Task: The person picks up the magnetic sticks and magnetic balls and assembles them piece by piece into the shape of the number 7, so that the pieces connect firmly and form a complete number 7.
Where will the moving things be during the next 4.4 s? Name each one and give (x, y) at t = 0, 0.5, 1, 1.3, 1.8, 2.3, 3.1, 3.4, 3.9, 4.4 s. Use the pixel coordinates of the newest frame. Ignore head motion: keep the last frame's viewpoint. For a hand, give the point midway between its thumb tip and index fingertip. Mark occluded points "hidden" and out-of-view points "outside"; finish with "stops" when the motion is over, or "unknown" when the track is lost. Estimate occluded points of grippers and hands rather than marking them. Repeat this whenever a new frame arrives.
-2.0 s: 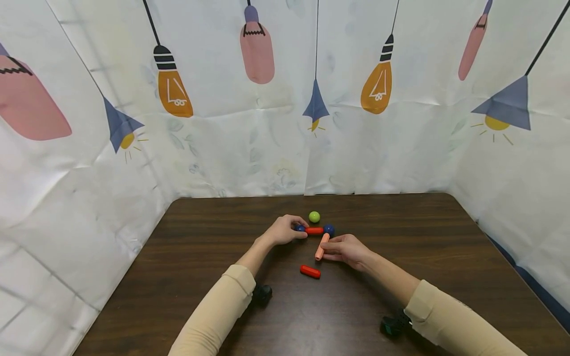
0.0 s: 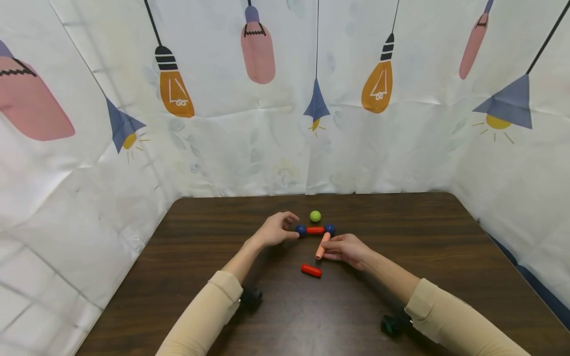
left hand: (290, 229) (291, 235) (293, 244) (296, 252) (303, 267) (304, 273) stops

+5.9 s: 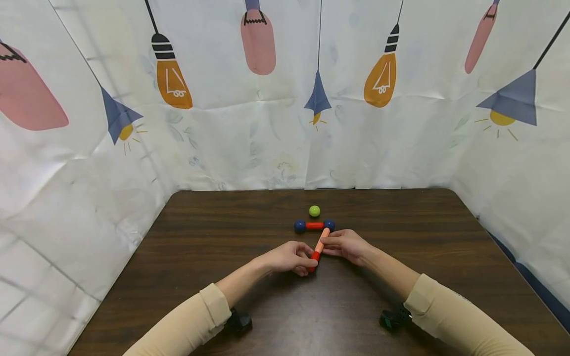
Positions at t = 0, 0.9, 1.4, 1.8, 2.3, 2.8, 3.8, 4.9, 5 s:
left hand: (308, 262) (305, 231) (303, 222) (302, 218) (302, 212) stops

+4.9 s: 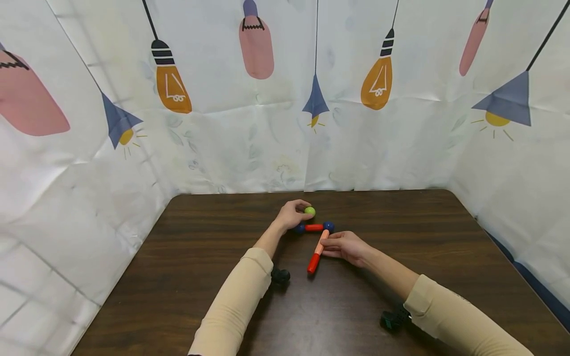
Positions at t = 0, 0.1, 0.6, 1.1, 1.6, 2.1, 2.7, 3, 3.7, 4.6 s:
green magnetic ball: (310, 213) (309, 213) (302, 213) (297, 215) (294, 219) (293, 223) (296, 228) (297, 232) (298, 251) (298, 272)
left hand: (304, 212) (303, 212) (295, 213) (291, 215) (288, 218) (287, 223) (290, 228) (291, 233) (292, 253) (292, 276)

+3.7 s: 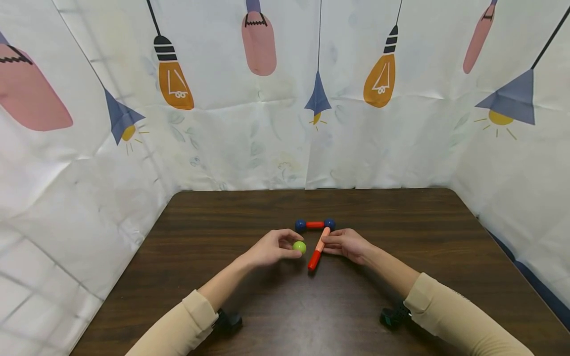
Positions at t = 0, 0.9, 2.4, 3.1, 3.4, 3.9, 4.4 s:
green magnetic ball: (299, 248) (299, 270) (306, 275) stops
left hand: (293, 250) (293, 273) (298, 278) stops
right hand: (314, 242) (314, 242) (314, 243) (315, 243) (315, 245) (322, 247) (328, 247)

